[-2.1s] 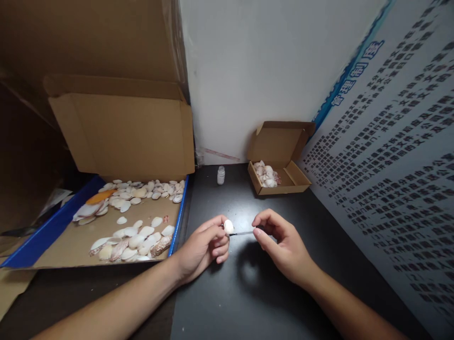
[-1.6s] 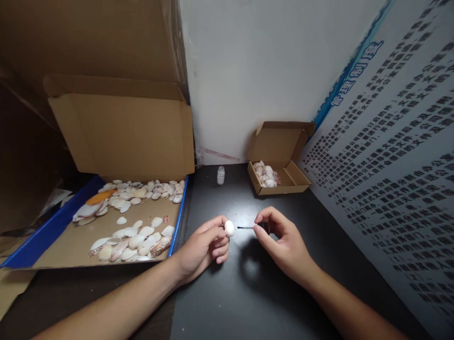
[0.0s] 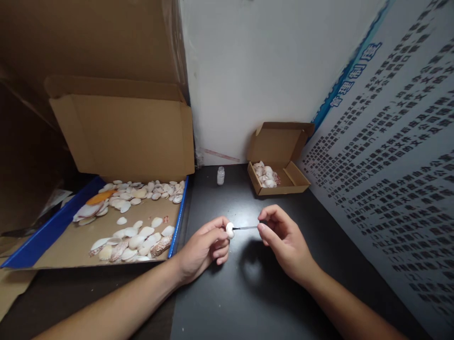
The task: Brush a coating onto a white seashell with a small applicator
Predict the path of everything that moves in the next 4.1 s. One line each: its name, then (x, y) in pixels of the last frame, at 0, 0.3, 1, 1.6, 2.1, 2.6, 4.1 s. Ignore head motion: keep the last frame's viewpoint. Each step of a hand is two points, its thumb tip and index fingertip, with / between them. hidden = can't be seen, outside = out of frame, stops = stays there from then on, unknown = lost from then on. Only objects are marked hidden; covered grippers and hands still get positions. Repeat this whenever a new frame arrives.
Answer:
left hand: (232, 234)/(228, 235) (231, 235)/(229, 235) (232, 234)/(229, 235) (235, 234)/(231, 235) (238, 237)/(231, 237) (240, 242)/(233, 243) (235, 240)/(231, 241)

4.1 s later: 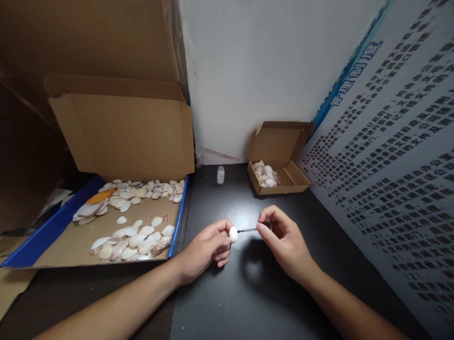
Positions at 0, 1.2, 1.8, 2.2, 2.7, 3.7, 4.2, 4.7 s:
right hand: (258, 224)/(262, 226) (260, 220)/(263, 224) (257, 226)/(260, 228) (261, 221)/(262, 226) (256, 224)/(260, 227) (258, 225)/(257, 229) (255, 228)/(254, 232) (257, 225)/(258, 229)

